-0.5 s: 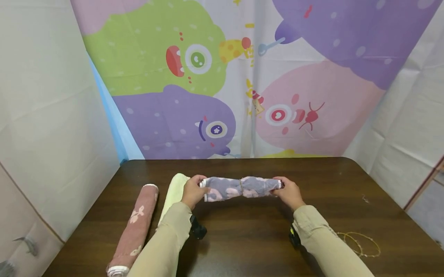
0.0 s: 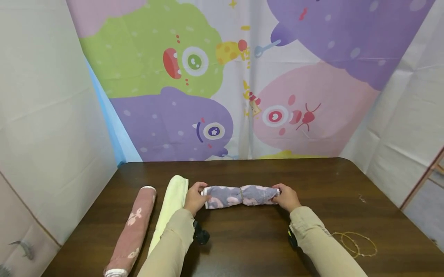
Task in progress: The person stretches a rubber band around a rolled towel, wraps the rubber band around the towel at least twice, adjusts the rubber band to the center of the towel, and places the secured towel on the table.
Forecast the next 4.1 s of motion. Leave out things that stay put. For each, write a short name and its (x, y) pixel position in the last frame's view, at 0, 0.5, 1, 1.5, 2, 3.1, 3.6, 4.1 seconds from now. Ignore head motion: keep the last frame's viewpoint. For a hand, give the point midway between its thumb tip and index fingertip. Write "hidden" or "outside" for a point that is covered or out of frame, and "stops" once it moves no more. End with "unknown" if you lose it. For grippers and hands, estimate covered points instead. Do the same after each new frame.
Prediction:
pale yellow rolled towel: (166, 215) (166, 215) (166, 215) (172, 220) (172, 222) (178, 215) (198, 217) (227, 229)
yellow rubber band: (345, 245) (345, 245) (345, 245) (345, 245) (337, 246) (339, 240) (312, 209) (281, 206)
left hand: (208, 189) (187, 175) (172, 184) (177, 190) (175, 194) (187, 185) (209, 199) (233, 222)
right hand: (269, 192) (289, 191) (331, 212) (338, 232) (326, 239) (326, 232) (303, 202) (277, 196)

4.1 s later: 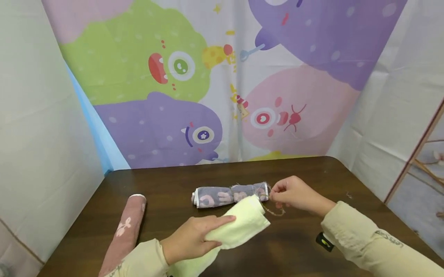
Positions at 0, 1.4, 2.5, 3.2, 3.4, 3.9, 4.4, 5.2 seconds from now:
yellow rubber band: (272, 208) (243, 188) (239, 183) (237, 185) (237, 183) (233, 180) (230, 191) (227, 201)
left hand: (226, 226) (227, 219) (223, 215) (224, 216) (221, 215) (223, 198) (226, 190) (216, 198)
right hand: (268, 197) (248, 201) (240, 201) (236, 202) (239, 198) (230, 200) (232, 206) (242, 203)

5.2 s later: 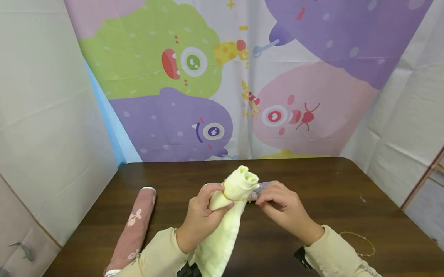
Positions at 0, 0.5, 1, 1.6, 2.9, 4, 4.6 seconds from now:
pale yellow rolled towel: (223, 231) (223, 230) (219, 227) (214, 225) (227, 241) (232, 255) (231, 251)
yellow rubber band: (236, 198) (237, 199) (231, 194) (234, 193) (242, 212) (259, 224) (251, 216)
left hand: (225, 194) (230, 195) (224, 186) (215, 185) (237, 205) (249, 229) (245, 219)
right hand: (252, 200) (254, 198) (241, 214) (264, 203) (247, 211) (248, 228) (245, 224)

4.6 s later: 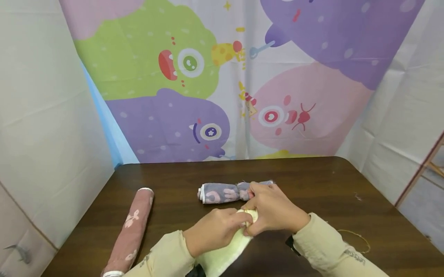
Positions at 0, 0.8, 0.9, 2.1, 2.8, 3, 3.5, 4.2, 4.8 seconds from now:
pale yellow rolled towel: (229, 250) (228, 234) (225, 233) (242, 218) (262, 225) (261, 230) (259, 233) (247, 237) (235, 235)
yellow rubber band: (248, 215) (236, 203) (233, 200) (212, 173) (225, 205) (224, 209) (220, 208) (219, 218) (221, 222)
left hand: (243, 218) (227, 196) (224, 193) (197, 167) (222, 202) (219, 204) (216, 199) (217, 198) (204, 190)
right hand: (242, 223) (236, 205) (234, 205) (239, 213) (267, 223) (266, 229) (246, 209) (222, 212) (232, 228)

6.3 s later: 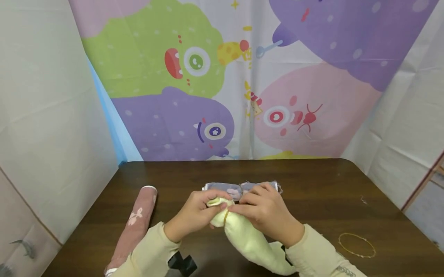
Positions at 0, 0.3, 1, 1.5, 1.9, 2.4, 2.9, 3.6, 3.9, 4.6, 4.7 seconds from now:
pale yellow rolled towel: (250, 242) (252, 243) (253, 248) (242, 236) (240, 234) (240, 213) (250, 211) (260, 220) (260, 233) (247, 242) (247, 243)
yellow rubber band: (226, 216) (227, 216) (233, 222) (236, 232) (238, 234) (241, 213) (251, 209) (253, 215) (246, 226) (241, 237) (241, 238)
left hand: (226, 199) (224, 202) (229, 204) (216, 192) (216, 185) (215, 179) (229, 195) (235, 203) (235, 206) (231, 196) (232, 197)
right hand: (229, 203) (230, 197) (236, 219) (249, 239) (242, 233) (246, 211) (254, 205) (259, 214) (255, 216) (239, 225) (241, 225)

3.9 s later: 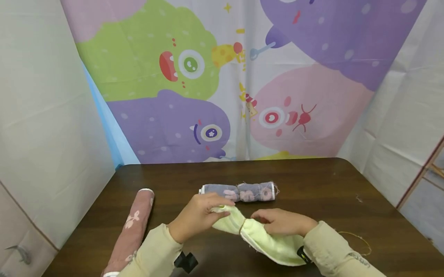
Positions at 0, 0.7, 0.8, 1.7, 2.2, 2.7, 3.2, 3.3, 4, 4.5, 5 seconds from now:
pale yellow rolled towel: (255, 233) (242, 243) (242, 243) (244, 244) (243, 243) (239, 246) (237, 242) (237, 240) (235, 227) (246, 230) (238, 242)
yellow rubber band: (242, 226) (236, 238) (236, 239) (236, 237) (237, 236) (237, 243) (238, 243) (238, 239) (233, 225) (243, 226) (231, 239)
left hand: (230, 207) (227, 197) (228, 198) (229, 207) (221, 207) (219, 206) (212, 197) (208, 194) (200, 182) (210, 193) (210, 206)
right hand: (251, 217) (235, 225) (236, 226) (238, 224) (236, 224) (241, 236) (248, 241) (251, 240) (241, 225) (253, 228) (238, 223)

